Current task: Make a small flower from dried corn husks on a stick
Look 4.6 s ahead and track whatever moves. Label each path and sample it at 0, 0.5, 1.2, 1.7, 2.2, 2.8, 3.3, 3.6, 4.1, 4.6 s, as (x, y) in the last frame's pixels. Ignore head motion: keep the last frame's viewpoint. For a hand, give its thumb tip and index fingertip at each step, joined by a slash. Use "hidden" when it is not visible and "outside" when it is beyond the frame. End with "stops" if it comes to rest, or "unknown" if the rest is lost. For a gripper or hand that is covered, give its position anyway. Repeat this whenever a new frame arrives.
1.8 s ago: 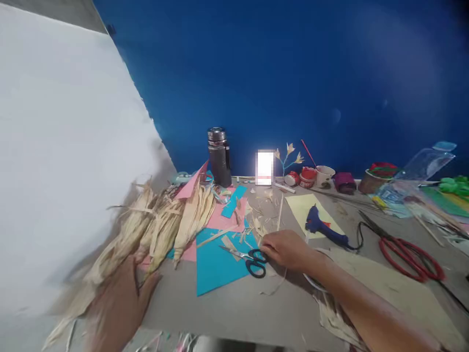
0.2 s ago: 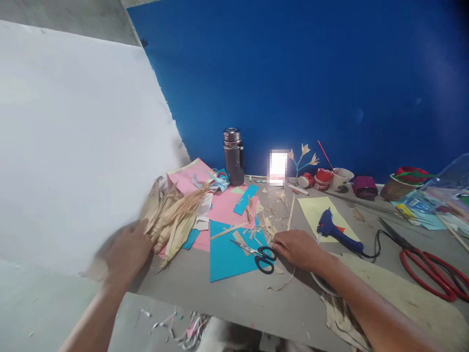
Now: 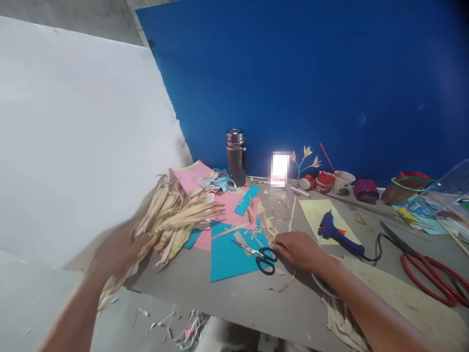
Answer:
bundle of dried corn husks: (163, 225) (161, 222) (167, 219) (176, 221) stops
blue paper strip: (247, 200) (247, 200) (247, 200) (251, 198) (250, 199) (296, 239) (282, 227) (275, 222) (277, 219) (277, 219)
light blue ribbon: (218, 182) (218, 182) (218, 182) (218, 182) (218, 182) (218, 182) (218, 182) (218, 182) (223, 167) (254, 142)
left hand: (149, 231)/(151, 219) (185, 235)/(185, 231) (156, 221)/(157, 218) (242, 213)/(239, 209) (239, 204)/(239, 209) (275, 246)/(281, 247) (208, 179)/(206, 179) unknown
right hand: (275, 244)/(280, 250) (274, 245)/(279, 251) (275, 246)/(279, 250) (274, 244)/(278, 248) (274, 245)/(278, 247) (277, 228)/(279, 233) unknown

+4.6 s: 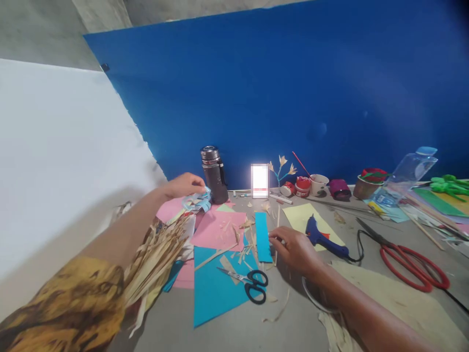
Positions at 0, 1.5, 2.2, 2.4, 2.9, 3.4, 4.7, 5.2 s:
light blue ribbon: (199, 200) (257, 232) (315, 307) (276, 271) (224, 223) (198, 241) (192, 245) (200, 244)
left hand: (208, 192)/(205, 195) (196, 204)/(198, 207) (269, 236)/(271, 230) (270, 242)/(257, 256) (182, 190)/(180, 192) (268, 241)/(263, 253) (252, 224)/(248, 224) (259, 236)/(255, 233)
right hand: (272, 238)/(269, 242) (315, 250)/(311, 257) (279, 264)/(281, 269) (276, 266)/(273, 267) (282, 242)/(285, 247) (279, 245)/(277, 248) unknown

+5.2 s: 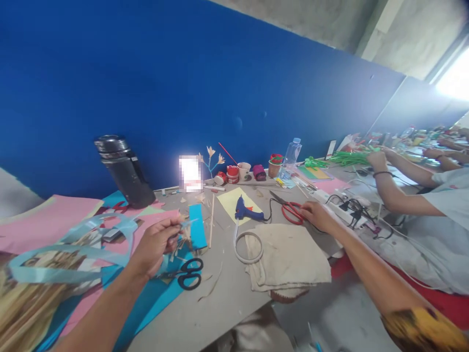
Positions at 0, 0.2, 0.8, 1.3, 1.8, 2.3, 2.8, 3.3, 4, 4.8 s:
light blue ribbon: (81, 252) (79, 255) (66, 262) (52, 266) (61, 261) (71, 256) (75, 256) (75, 258) (76, 255) (70, 255)
large red-handled scissors: (290, 209) (290, 210) (260, 200) (208, 244) (191, 242) (194, 241) (190, 243) (194, 244) (190, 245) (241, 203)
left hand: (187, 227)/(184, 226) (188, 223)/(178, 233) (179, 219)/(174, 228) (164, 215)/(161, 215) (171, 214)/(174, 227) (167, 216)/(175, 222) (180, 228)/(185, 236) (181, 228)/(185, 237) (184, 227)/(189, 238) (173, 215)/(171, 225)
right hand: (304, 212)/(305, 217) (292, 208)/(297, 213) (261, 207)/(258, 199) (209, 248)/(210, 245) (188, 247)/(204, 244) (198, 249)/(209, 249) (194, 251)/(211, 249) (195, 250)/(214, 253) (195, 252)/(209, 252) (242, 208)/(251, 206)

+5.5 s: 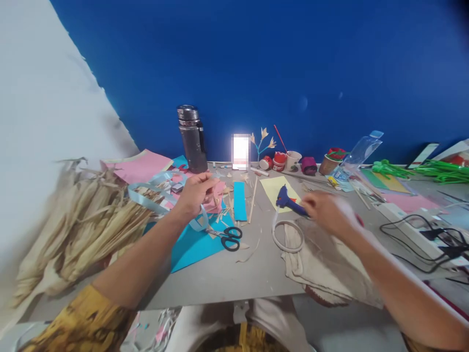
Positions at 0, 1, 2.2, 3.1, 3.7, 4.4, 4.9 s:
light blue ribbon: (160, 198) (158, 197) (157, 193) (159, 193) (159, 192) (157, 191) (159, 188)
small black-handled scissors: (226, 236) (252, 193) (234, 211) (235, 211) (235, 213) (236, 212) (237, 206)
left hand: (220, 180)/(213, 185) (205, 181)/(200, 188) (225, 196)/(218, 204) (226, 199)/(219, 206) (225, 200)/(218, 207) (224, 201)/(216, 208) (229, 197)/(220, 207)

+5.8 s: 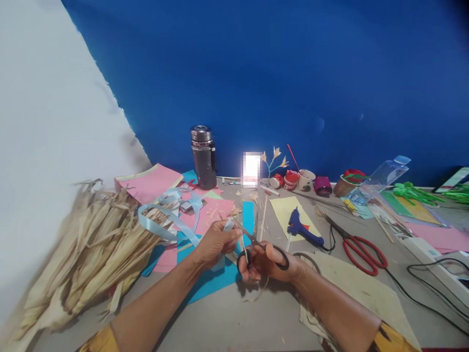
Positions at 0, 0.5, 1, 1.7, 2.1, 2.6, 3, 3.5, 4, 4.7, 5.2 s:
light blue ribbon: (171, 217) (172, 221) (193, 260) (211, 250) (219, 244) (224, 213) (192, 208) (202, 208) (202, 209) (213, 217) (248, 212)
small black-handled scissors: (254, 249) (277, 218) (244, 267) (248, 262) (254, 251) (288, 208) (292, 210) (294, 206) (291, 206) (263, 232) (267, 234)
left hand: (243, 229)/(236, 236) (229, 214)/(225, 214) (319, 341)/(312, 341) (225, 261)/(224, 267) (230, 249)/(224, 254) (232, 215)/(226, 219) (255, 195)/(248, 197) (255, 192)/(248, 194) (255, 190)/(248, 193) (245, 199)/(241, 205) (234, 214)/(231, 210)
right hand: (274, 247)/(244, 271) (274, 218)/(263, 219) (240, 279)/(239, 283) (240, 289)/(241, 275) (247, 273)/(246, 263) (282, 208)/(278, 215) (286, 202)/(283, 210) (288, 199)/(286, 209) (284, 202)/(281, 213) (258, 231)/(253, 247) (259, 238)/(260, 254)

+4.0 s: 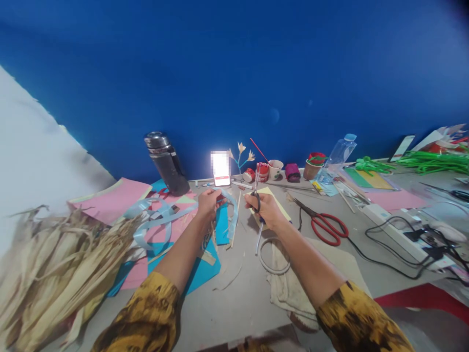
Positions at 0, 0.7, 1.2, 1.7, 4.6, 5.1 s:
light blue ribbon: (169, 217) (173, 222) (206, 211) (208, 222) (199, 233) (197, 230)
small black-handled scissors: (254, 198) (225, 228) (227, 229) (223, 247) (233, 230) (235, 226)
left hand: (223, 189)/(217, 192) (208, 199)/(205, 205) (192, 216)/(193, 212) (200, 219)/(213, 208) unknown
right hand: (245, 195)/(247, 206) (216, 228)/(219, 244) (216, 234)/(223, 249) (225, 243)/(224, 266) (230, 227)/(229, 243) (234, 219)/(232, 237)

